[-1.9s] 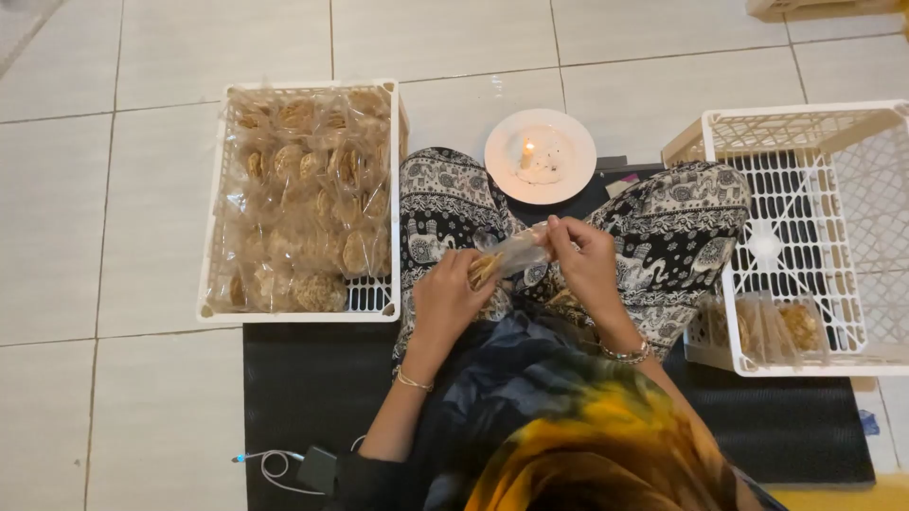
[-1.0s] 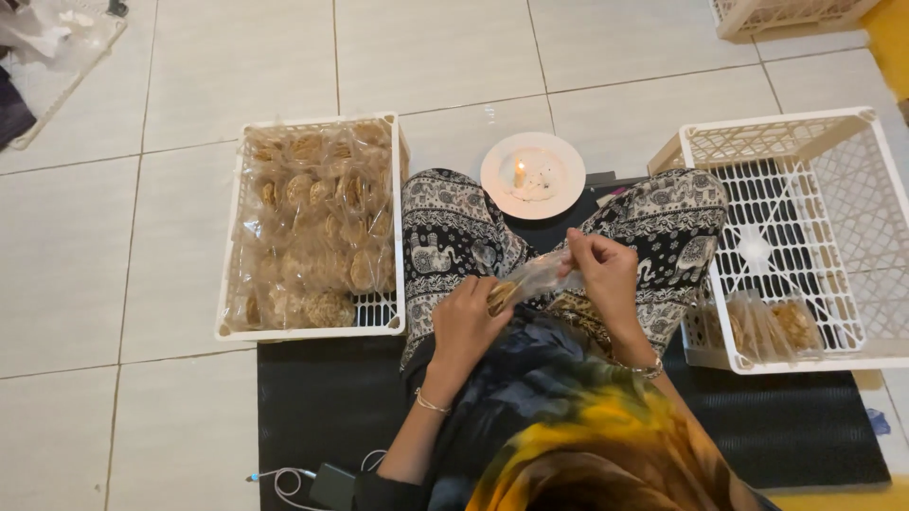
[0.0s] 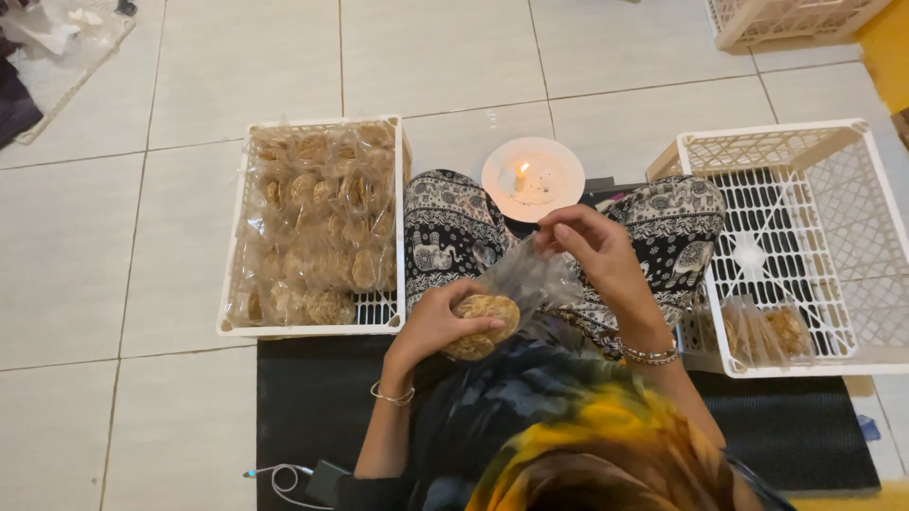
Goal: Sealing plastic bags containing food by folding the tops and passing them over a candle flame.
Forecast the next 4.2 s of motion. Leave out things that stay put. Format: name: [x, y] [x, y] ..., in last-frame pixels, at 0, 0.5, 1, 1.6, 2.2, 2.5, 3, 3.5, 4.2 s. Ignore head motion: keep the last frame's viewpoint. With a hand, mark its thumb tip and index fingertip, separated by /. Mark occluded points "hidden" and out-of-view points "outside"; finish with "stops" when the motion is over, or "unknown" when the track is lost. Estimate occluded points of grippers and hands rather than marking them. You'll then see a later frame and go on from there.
clear plastic bag of round crackers: [503, 301] [492, 323] [492, 330] [493, 333] [490, 334] [485, 314] [478, 282] [472, 291] [469, 289]
left hand: [499, 331]/[487, 298] [487, 346]/[487, 306] [489, 349]/[493, 310] [488, 352]/[497, 310] [481, 350]/[495, 306] [480, 325]/[487, 286] [477, 300]/[473, 268] [465, 291]/[467, 272] [459, 286]/[465, 268]
right hand: [553, 226]/[539, 220] [548, 276]/[519, 256] [543, 280]/[532, 275] [535, 284]/[554, 281] [538, 283]/[545, 289] [553, 249]/[570, 261] [532, 259]/[532, 256] [541, 259]/[534, 253] [551, 246]/[541, 252]

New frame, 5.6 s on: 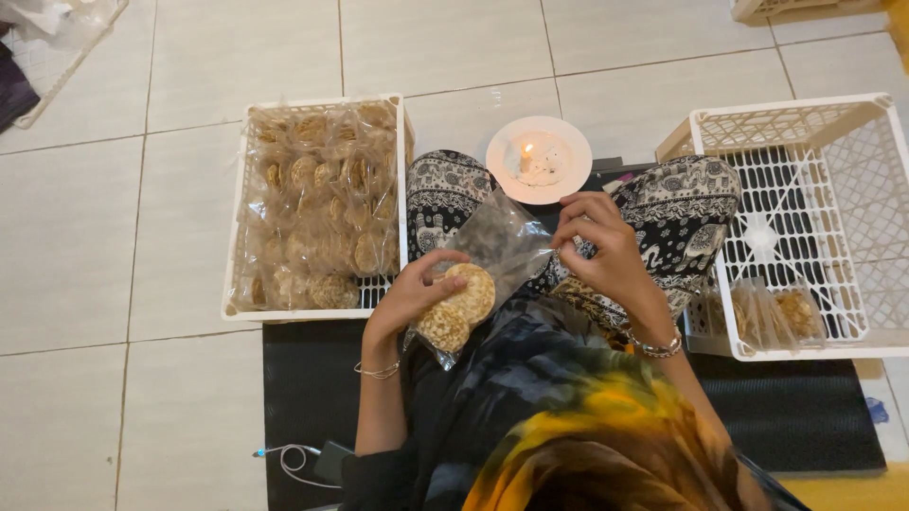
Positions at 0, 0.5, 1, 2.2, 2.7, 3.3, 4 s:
clear plastic bag of round crackers: [474, 278] [472, 280] [480, 274] [506, 280] [493, 282] [496, 284] [485, 268]
left hand: [466, 281]/[468, 259] [460, 280]/[466, 260] [484, 288]/[476, 256] [503, 309]/[495, 271] [491, 279]/[489, 256] [494, 273]/[493, 269] [455, 254]/[466, 255]
right hand: [562, 235]/[552, 247] [554, 243]/[549, 245] [538, 245]/[541, 245] [537, 243]/[533, 226] [513, 260]/[502, 262] [510, 263]/[500, 259] [530, 255]/[524, 250]

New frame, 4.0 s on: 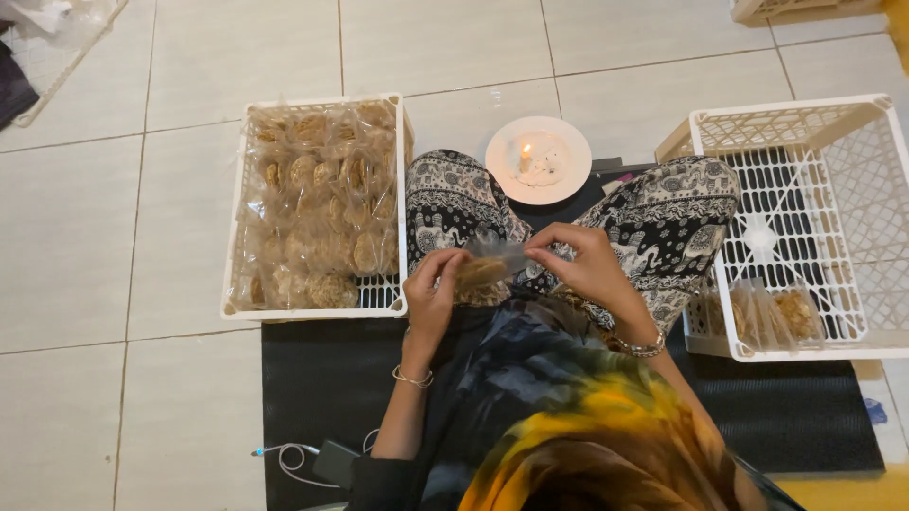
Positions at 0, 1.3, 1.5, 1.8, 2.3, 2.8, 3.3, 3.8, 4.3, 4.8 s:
clear plastic bag of round crackers: [486, 267] [481, 259] [479, 260] [482, 258] [483, 261] [484, 263] [496, 264] stops
left hand: [456, 254]/[467, 254] [442, 245]/[440, 234] [439, 242]/[438, 234] [443, 242]/[448, 230] [449, 240]/[452, 232] [445, 250]/[448, 242] [484, 246]/[484, 247] [497, 247]/[493, 250] [495, 240]/[498, 253] [493, 241]/[490, 251]
right hand: [531, 254]/[525, 249] [522, 233]/[515, 215] [516, 232]/[504, 224] [513, 239]/[507, 218] [516, 233]/[513, 225] [513, 242]/[506, 237] [511, 249]/[502, 244] [519, 244]/[512, 238] [544, 220]/[522, 223] [515, 247]/[510, 235]

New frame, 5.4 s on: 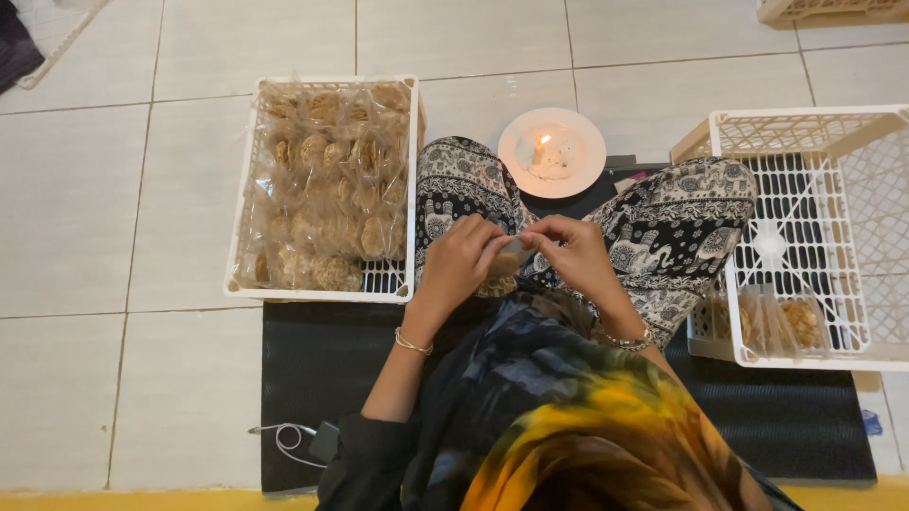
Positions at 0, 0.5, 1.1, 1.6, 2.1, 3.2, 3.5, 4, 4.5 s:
clear plastic bag of round crackers: [507, 257] [505, 253] [507, 256] [513, 257] [518, 254] [516, 253] [522, 254] stops
left hand: [506, 237]/[498, 244] [498, 233]/[495, 241] [503, 240]/[500, 245] [507, 241]/[506, 243] [513, 234]/[512, 239] [514, 235]/[513, 238] stops
right hand: [528, 237]/[520, 235] [544, 219]/[525, 223] [522, 237]/[515, 236] [524, 235]/[516, 237] [534, 226]/[520, 228] [525, 235]/[520, 228] [531, 232]/[523, 229] [536, 229]/[527, 224] [540, 225]/[530, 225]

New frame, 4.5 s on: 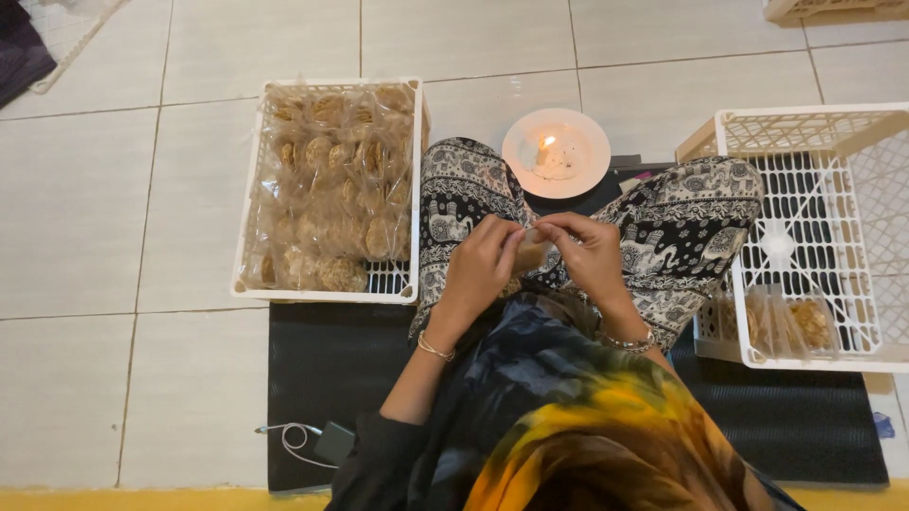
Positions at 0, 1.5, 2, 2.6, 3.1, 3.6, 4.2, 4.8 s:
left hand: [523, 233]/[520, 236] [517, 224]/[522, 236] [520, 227]/[525, 237] [519, 229]/[516, 236] [523, 227]/[518, 229] [522, 227]/[521, 232] [529, 232]/[531, 237] [535, 236]/[540, 234]
right hand: [542, 226]/[532, 225] [579, 198]/[542, 207] [539, 222]/[527, 224] [540, 223]/[529, 224] [541, 222]/[528, 223] [543, 220]/[532, 221] [552, 222]/[540, 227] [542, 232]/[533, 229]

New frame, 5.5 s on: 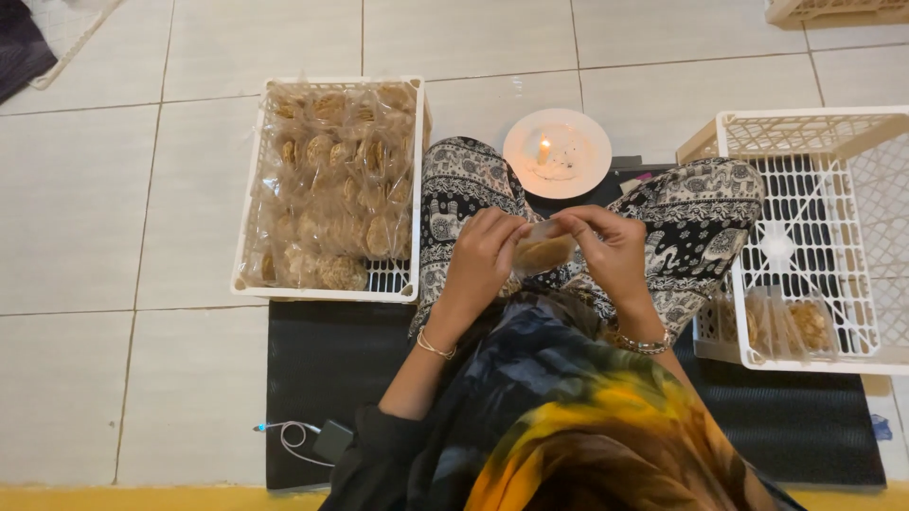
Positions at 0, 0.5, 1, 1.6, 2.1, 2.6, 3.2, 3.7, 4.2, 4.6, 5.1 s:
clear plastic bag of round crackers: [541, 250] [543, 247] [545, 249] [546, 249] [547, 249] [549, 246] [534, 249] [535, 263] [538, 259] [545, 257] [592, 253]
left hand: [528, 224]/[529, 229] [521, 223]/[523, 229] [525, 227]/[527, 232] [522, 232]/[525, 235] [519, 233]/[520, 236] [508, 229]/[508, 235] [482, 215]/[488, 213] [522, 241]/[528, 239] [528, 240]/[527, 242] [535, 239]/[536, 247] [586, 232]/[585, 244]
right hand: [561, 215]/[551, 218] [569, 213]/[557, 215] [573, 218]/[560, 218] [578, 218]/[566, 217] [579, 218]/[568, 218] [580, 216]/[569, 215] [565, 223]/[551, 221] [545, 236]/[531, 236] [549, 234]/[535, 234] [556, 236]/[544, 236] [607, 236]/[595, 235]

